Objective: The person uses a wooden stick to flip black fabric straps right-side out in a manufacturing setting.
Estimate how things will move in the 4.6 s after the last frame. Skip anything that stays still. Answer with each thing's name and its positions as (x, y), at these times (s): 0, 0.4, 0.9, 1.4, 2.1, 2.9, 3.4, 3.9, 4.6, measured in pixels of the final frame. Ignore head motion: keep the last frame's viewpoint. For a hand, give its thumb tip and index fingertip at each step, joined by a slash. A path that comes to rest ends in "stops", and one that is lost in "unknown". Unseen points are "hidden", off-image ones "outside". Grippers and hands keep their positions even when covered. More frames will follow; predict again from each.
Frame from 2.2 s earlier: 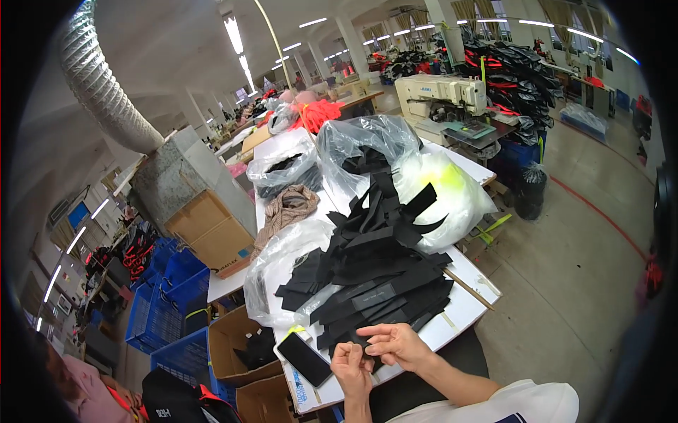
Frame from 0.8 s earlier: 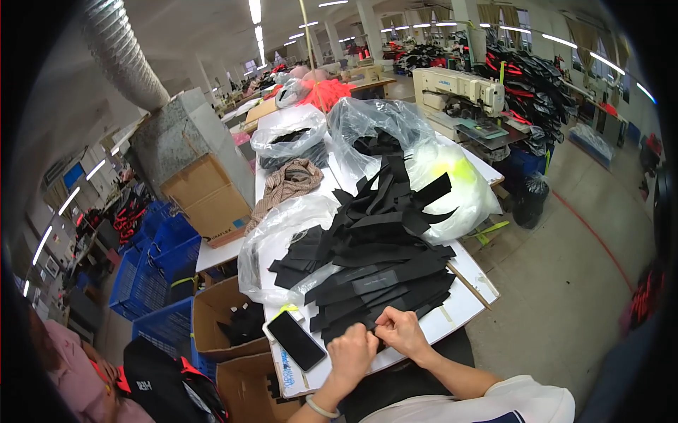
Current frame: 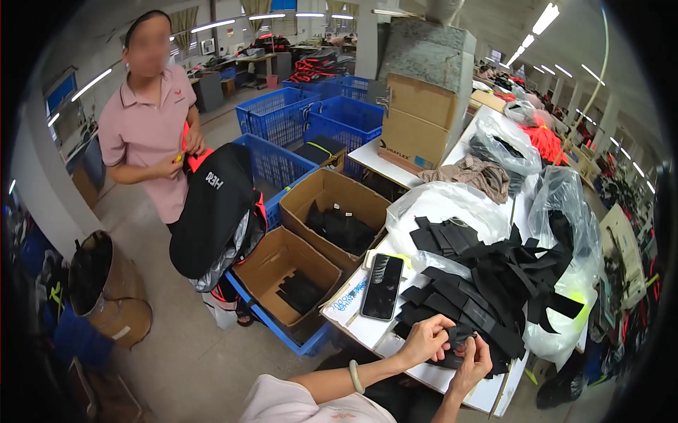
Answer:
black fabric strap: (458, 338) (464, 333) (455, 329) (446, 336) (439, 329) (428, 338) (456, 306) (450, 309) (436, 321)
left hand: (445, 333)/(455, 325) (451, 334)/(461, 330) (435, 332)/(452, 319) (429, 337)/(449, 326) (425, 319)/(446, 309) (435, 311)/(442, 313) (477, 303)/(480, 310) (466, 258)/(448, 286) (457, 297)/(442, 324)
right hand: (471, 342)/(473, 334) (483, 333)/(483, 332) (466, 334)/(472, 327) (462, 336)/(461, 335) (449, 337)/(429, 341) (426, 343)/(414, 358) (460, 310)/(433, 348) (440, 308)/(428, 325) (423, 321)/(431, 304)

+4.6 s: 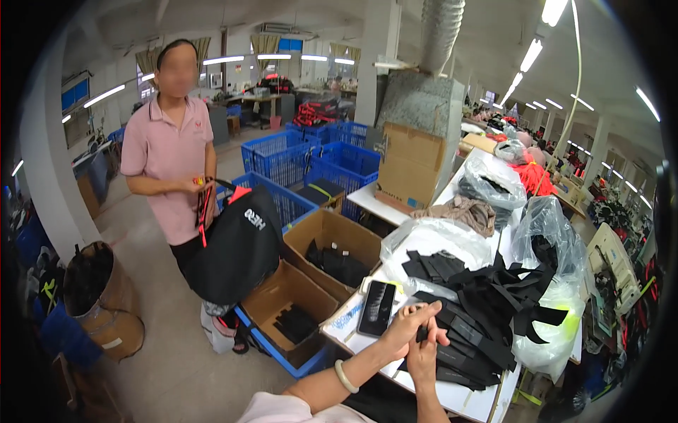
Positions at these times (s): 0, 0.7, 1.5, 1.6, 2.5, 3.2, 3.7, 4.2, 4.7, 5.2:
wooden stick: (497, 396) (497, 396) (497, 396) (497, 396) (497, 396) (497, 396) outside (450, 362) (468, 328) (441, 324)
black fabric strap: (423, 330) (414, 327) (425, 315) (424, 318) (430, 325) (448, 311) (459, 308) (444, 296) (471, 327) (447, 281)
left hand: (439, 305)/(428, 330) (425, 308)/(411, 325) (438, 297)/(435, 315) (439, 302)/(433, 319) (448, 301)/(439, 319) (460, 295)/(452, 309) (468, 287)/(462, 300) (447, 271)/(445, 292) (481, 325)/(468, 342) (462, 292)/(455, 311)
right hand: (412, 332)/(419, 318) (410, 330)/(409, 340) (420, 338)/(423, 325) (416, 349)/(421, 325) (419, 354)/(423, 337) (454, 368)/(465, 354) outside (468, 415)/(471, 417) (455, 378)/(450, 383) (451, 373)/(448, 380)

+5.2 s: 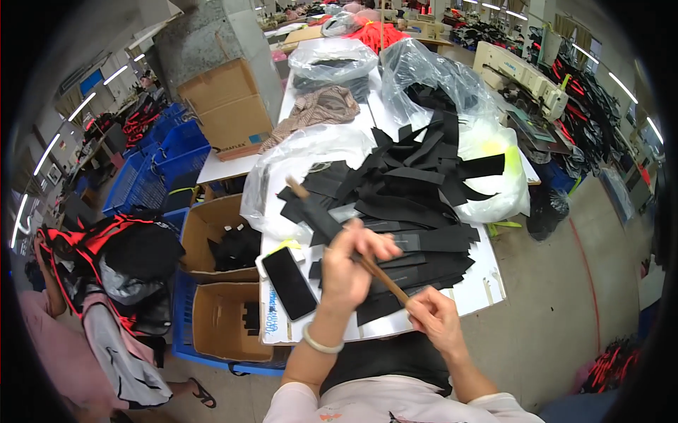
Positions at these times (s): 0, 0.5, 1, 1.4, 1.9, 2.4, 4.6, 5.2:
wooden stick: (362, 259) (364, 278) (479, 278) (480, 284) stops
black fabric strap: (326, 224) (294, 228) (412, 283) (424, 301) (397, 282) (371, 289) (393, 308) (384, 301)
left hand: (356, 223)/(362, 252) (323, 230)/(326, 248) (421, 303)/(419, 315) (430, 331)/(426, 337) (360, 281)/(385, 254) (362, 270)/(387, 263) (408, 311)/(410, 306) (374, 271)/(380, 278)
right hand: (413, 306)/(415, 313) (444, 323)/(445, 328) (485, 290)/(489, 288) (432, 283)/(429, 275) (432, 284)/(420, 277) (395, 286)/(394, 288) (421, 326)/(422, 315) (415, 318)/(420, 312)

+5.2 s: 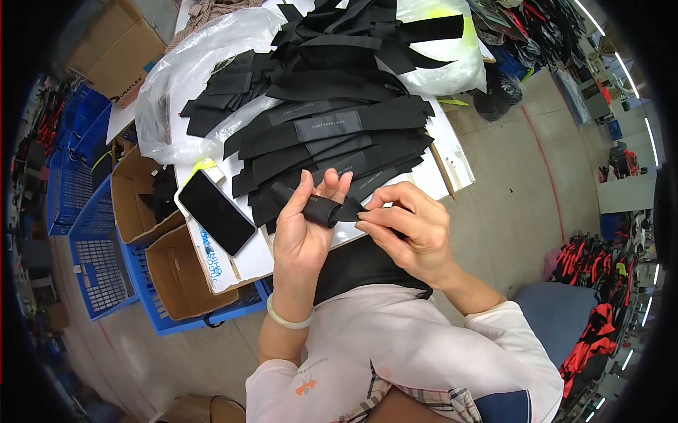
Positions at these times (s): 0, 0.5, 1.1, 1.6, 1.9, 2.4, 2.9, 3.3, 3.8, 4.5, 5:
black fabric strap: (323, 210) (313, 207) (290, 193) (314, 170) (325, 180) (357, 189) (355, 161) (315, 139) (319, 139) (332, 153) (332, 153)
black fabric strap: hidden hidden hidden hidden hidden hidden hidden hidden hidden (226, 91) (299, 145)
left hand: (301, 174)/(312, 180) (297, 179)/(303, 174) (265, 146)/(272, 144) (327, 153)/(336, 163) (348, 163)/(356, 161) (395, 209)/(412, 214) (385, 198)/(395, 200) (362, 169)/(371, 178) (349, 163)/(352, 159) (199, 151)/(200, 147) (293, 150)/(290, 168)
right hand: (370, 225)/(375, 217) (357, 233)/(357, 223) (323, 231)/(309, 200) (344, 228)/(345, 212) (374, 229)/(370, 204) (365, 87)/(364, 104) (348, 132)/(352, 136) (324, 154)/(315, 146) (319, 124)/(317, 115) (224, 95)/(229, 97) (333, 178)/(326, 157)

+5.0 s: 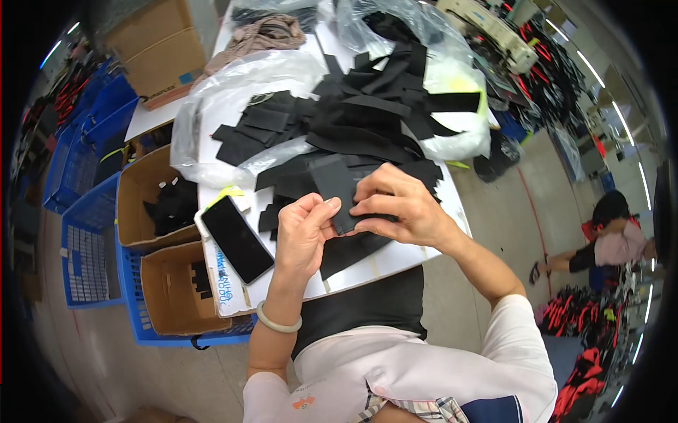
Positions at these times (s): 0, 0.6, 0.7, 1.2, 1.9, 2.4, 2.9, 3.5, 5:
black fabric strap: (339, 197) (367, 263) (367, 253) (382, 236) (418, 217) (413, 223) (402, 223) (416, 228) (447, 253)
left hand: (331, 200)/(327, 215) (363, 249)/(356, 258) (363, 248)/(357, 255) (373, 226)/(373, 226) (421, 245)/(420, 208) (405, 224)/(400, 224) (402, 217)/(401, 214) (408, 220)/(408, 217) (443, 217)/(436, 237)
right hand: (364, 229)/(363, 211) (394, 272)/(378, 266) (394, 273)/(376, 267) (406, 248)/(397, 239) (427, 235)/(435, 224) (423, 226)/(429, 220) (411, 220)/(412, 226) (425, 220)/(426, 214) (463, 256)/(458, 229)

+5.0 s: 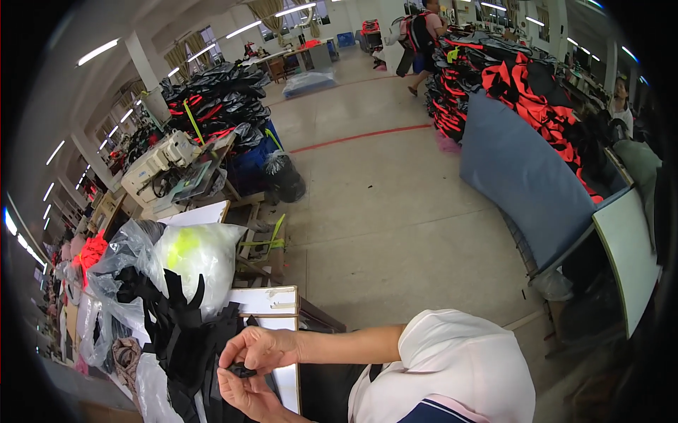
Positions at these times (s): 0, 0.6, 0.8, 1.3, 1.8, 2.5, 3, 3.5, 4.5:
black fabric strap: (242, 370) (228, 385) (228, 373) (236, 364) (242, 359) (233, 358) (231, 360) (242, 358) (250, 407)
left hand: (214, 368)/(230, 373) (201, 384)/(210, 375) (215, 379)/(218, 373) (229, 368)/(233, 360) (236, 360)/(238, 355) (230, 364)/(224, 356) (235, 376)/(227, 360) (248, 369)/(236, 355) (215, 408)/(209, 401)
right hand: (240, 366)/(222, 361) (233, 384)/(208, 380) (223, 362)/(214, 361) (230, 358)/(226, 354) (234, 356)/(236, 350) (236, 353)/(240, 350) (233, 335)/(223, 325) (239, 341)/(240, 338) (259, 408)/(272, 409)

